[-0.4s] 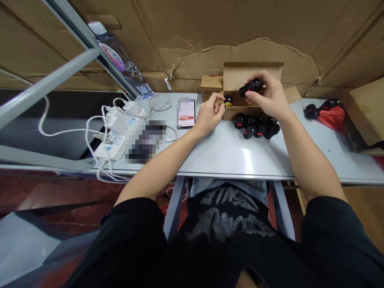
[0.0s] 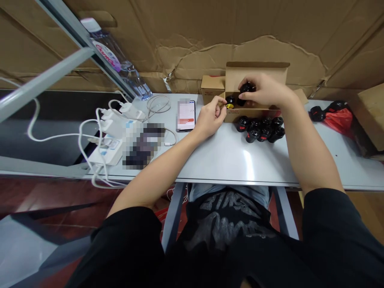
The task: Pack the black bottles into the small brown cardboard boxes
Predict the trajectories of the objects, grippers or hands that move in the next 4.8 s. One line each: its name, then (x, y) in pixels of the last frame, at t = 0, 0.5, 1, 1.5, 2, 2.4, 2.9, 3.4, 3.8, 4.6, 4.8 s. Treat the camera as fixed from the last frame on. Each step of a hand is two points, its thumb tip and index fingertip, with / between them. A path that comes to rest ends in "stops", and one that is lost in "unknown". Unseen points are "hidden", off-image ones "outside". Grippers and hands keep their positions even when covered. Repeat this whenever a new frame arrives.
black bottle with red label: (245, 93) (241, 105) stops
black bottle with red label: (242, 124) (242, 124) (242, 124) (231, 129) (236, 107) (243, 88) (245, 82) (233, 90) (234, 93) (232, 95) (230, 100)
left hand: (225, 109)/(226, 106) (224, 109)/(225, 106) (223, 107)/(225, 105) (224, 103)/(223, 103) (221, 99)/(219, 101) (221, 100)/(221, 101) (222, 101)/(222, 99) (224, 102)/(227, 89) (223, 102)/(226, 97) stops
right hand: (239, 98)/(237, 93) (234, 104)/(237, 110) (243, 106)/(245, 104) (236, 129)/(228, 127) (234, 113)/(226, 110) (240, 101)/(237, 87) (238, 89)/(236, 79) (232, 95)/(226, 83) (232, 97)/(226, 85) (228, 96)/(224, 86) (226, 104)/(226, 95)

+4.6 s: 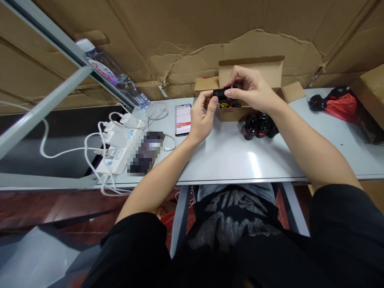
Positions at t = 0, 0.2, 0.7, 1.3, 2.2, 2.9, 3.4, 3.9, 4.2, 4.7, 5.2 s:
black bottle with red label: (224, 94) (223, 99) (232, 82) (240, 85) (236, 97) stops
black bottle with red label: (249, 132) (249, 132) (249, 132) (249, 132) (249, 132) (249, 132) (248, 132) (235, 130) (228, 129) (240, 90) (252, 79)
left hand: (213, 99)/(218, 94) (215, 100)/(220, 94) (214, 99)/(215, 96) (217, 103)/(216, 99) (220, 106)/(220, 103) (219, 106)/(222, 103) (221, 107)/(222, 103) (220, 107)/(218, 96) (219, 107)/(217, 95) (212, 104)/(212, 91) (217, 104)/(218, 97)
right hand: (220, 96)/(215, 85) (218, 103)/(218, 94) (226, 99)/(225, 73) (233, 94)/(237, 80) (238, 99)/(233, 90) (239, 98)/(232, 97) (244, 126)/(249, 123) unknown

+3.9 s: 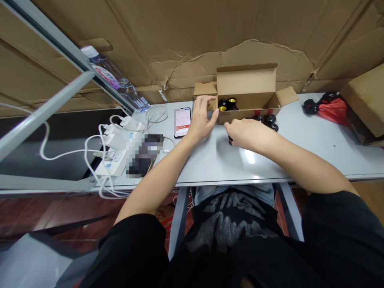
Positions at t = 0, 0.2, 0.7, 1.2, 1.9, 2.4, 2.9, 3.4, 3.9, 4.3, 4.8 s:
black bottle with red label: (232, 132) (226, 131) (237, 95) (247, 85) (253, 93) (253, 95) stops
left hand: (217, 110)/(216, 100) (217, 110)/(215, 99) (210, 108)/(210, 95) (215, 108)/(216, 102) (217, 109)/(220, 105) stops

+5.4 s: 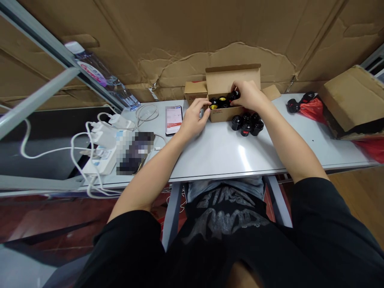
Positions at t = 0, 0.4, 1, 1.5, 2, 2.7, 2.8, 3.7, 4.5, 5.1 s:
black bottle with red label: (237, 122) (237, 122) (237, 122) (222, 128) (214, 130) (225, 103) (234, 94) (241, 92) (242, 92) (240, 95)
right hand: (234, 105)/(230, 94) (235, 106)/(228, 99) (235, 108)/(241, 102) (228, 128)/(216, 127) (217, 133)/(206, 131) (218, 117)/(212, 110) (225, 104)/(226, 95) (233, 100)/(239, 90) (233, 99)/(241, 89) (234, 107)/(240, 91)

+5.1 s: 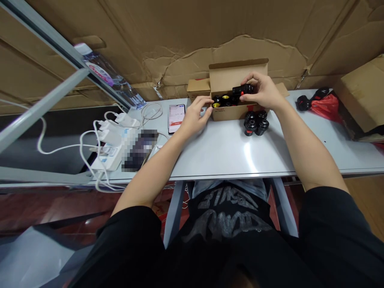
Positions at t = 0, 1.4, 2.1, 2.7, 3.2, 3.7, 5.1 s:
black bottle with red label: (244, 91) (244, 92) (243, 92) (241, 101) (237, 104) stops
black bottle with red label: (250, 128) (250, 128) (250, 128) (250, 128) (250, 128) (250, 128) (246, 96)
right hand: (237, 105)/(244, 87) (235, 104)/(245, 88) (235, 100)/(239, 84) (240, 107)/(241, 98) (242, 107)/(239, 104) (249, 100)/(255, 97) (238, 105)/(238, 92)

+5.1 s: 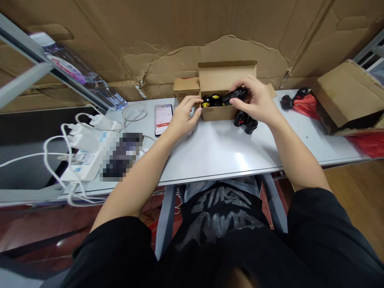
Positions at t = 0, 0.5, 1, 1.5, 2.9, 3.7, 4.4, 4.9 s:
black bottle with red label: (235, 95) (244, 89) (242, 91) (242, 93) (238, 93) (241, 90) (242, 99) (237, 102)
right hand: (227, 105)/(227, 92) (234, 95)/(238, 84) (233, 102)/(240, 87) (232, 97)/(241, 90) (229, 103)/(236, 89) (230, 100)/(238, 87) (227, 102)/(237, 96) (233, 99)/(232, 104)

